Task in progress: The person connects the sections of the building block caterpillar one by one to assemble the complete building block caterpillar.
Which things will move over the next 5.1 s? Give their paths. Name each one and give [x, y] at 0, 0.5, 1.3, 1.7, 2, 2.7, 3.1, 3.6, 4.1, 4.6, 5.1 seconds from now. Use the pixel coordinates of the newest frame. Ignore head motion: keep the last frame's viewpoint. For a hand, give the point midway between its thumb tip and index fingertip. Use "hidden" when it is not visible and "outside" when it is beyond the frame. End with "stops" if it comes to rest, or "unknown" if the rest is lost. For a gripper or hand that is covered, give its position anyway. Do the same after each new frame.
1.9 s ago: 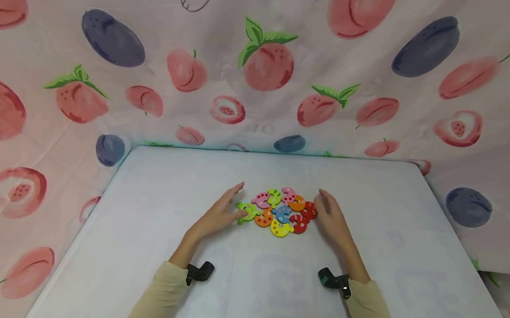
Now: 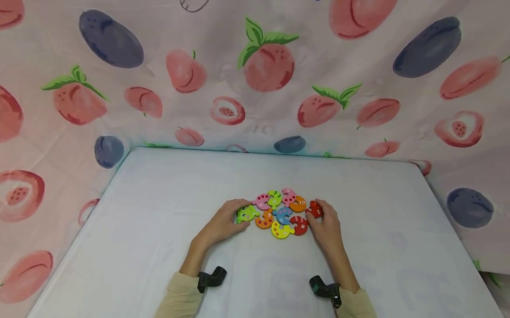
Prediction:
green caterpillar head block: [247, 213] [245, 213] [234, 201] [230, 196] [228, 192] stops
red caterpillar segment with dark markings: [316, 209] [316, 209] [315, 208] [314, 207] [312, 208] [311, 208] [309, 208] [288, 209] [242, 200] [238, 199] [236, 195]
left hand: [253, 214] [251, 213] [239, 203] [233, 199] [230, 194] [231, 192] [231, 190] [229, 189] stops
right hand: [313, 206] [312, 206] [312, 205] [311, 204] [310, 204] [308, 205] [306, 205] [282, 206] [239, 197] [234, 197] [233, 193]

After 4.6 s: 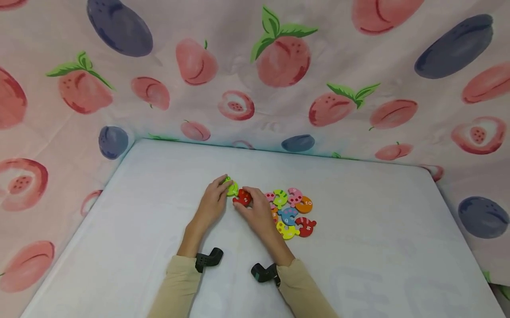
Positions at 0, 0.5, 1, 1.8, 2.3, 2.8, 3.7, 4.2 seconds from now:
right hand: [240, 194] [238, 190] [238, 190] [237, 192] [237, 192] [237, 193] [244, 196] [279, 191]

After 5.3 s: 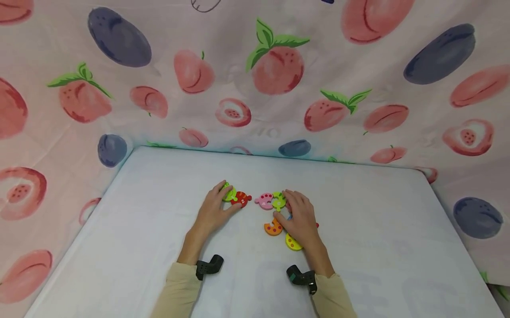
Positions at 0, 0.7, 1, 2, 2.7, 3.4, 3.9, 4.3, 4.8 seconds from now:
right hand: [279, 202] [288, 206] [276, 225] stops

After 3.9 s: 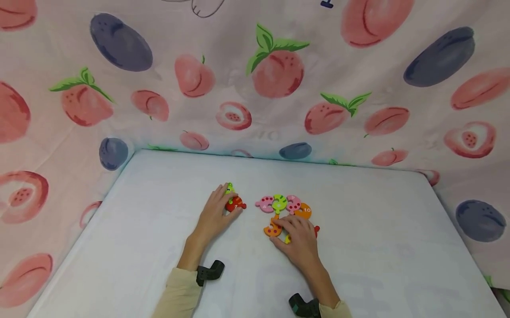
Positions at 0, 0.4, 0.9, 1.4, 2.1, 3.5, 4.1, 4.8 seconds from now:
orange dotted caterpillar segment: [273, 230] [273, 230] [274, 228] [272, 225] [235, 204] stops
left hand: [241, 201] [240, 201] [241, 201] [237, 199] [223, 194] [223, 194] [225, 194] [228, 194]
right hand: [274, 230] [273, 230] [275, 227] [271, 224] [236, 203] stops

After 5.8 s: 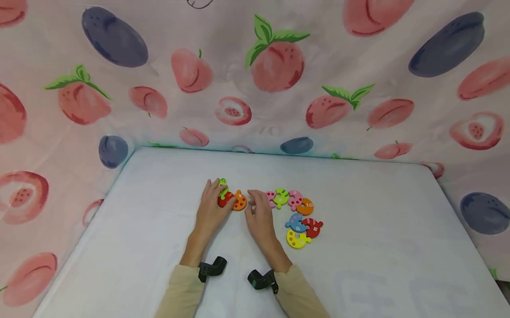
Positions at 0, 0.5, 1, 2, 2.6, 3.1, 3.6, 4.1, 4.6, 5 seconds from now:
green caterpillar head block: [222, 186] [220, 186] [221, 185] [223, 186] [232, 188] [237, 191] stops
red caterpillar segment with dark markings: [226, 200] [226, 200] [227, 199] [230, 200] [235, 204] [238, 207] stops
orange dotted caterpillar segment: [238, 202] [238, 202] [238, 202] [240, 202] [244, 208] [249, 212] stops
pink dotted caterpillar segment: [270, 200] [264, 198] [264, 200] [268, 200] [262, 198] [256, 200] stops
left hand: [233, 193] [232, 192] [235, 192] [240, 195] [246, 201] [250, 205] unknown
right hand: [248, 198] [260, 194] [266, 198] [265, 195] [266, 188] [262, 190] [261, 195] stops

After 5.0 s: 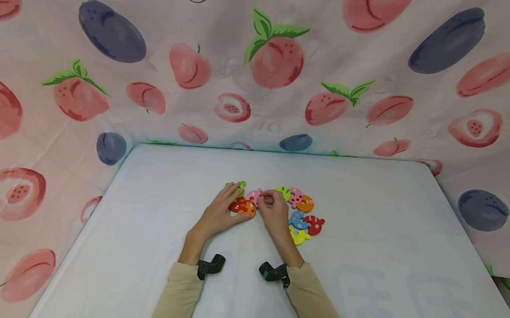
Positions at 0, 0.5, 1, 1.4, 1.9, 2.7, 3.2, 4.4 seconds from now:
right hand: [261, 195] [260, 196] [260, 196] [260, 196] [259, 197] [259, 197] [261, 202] [281, 196]

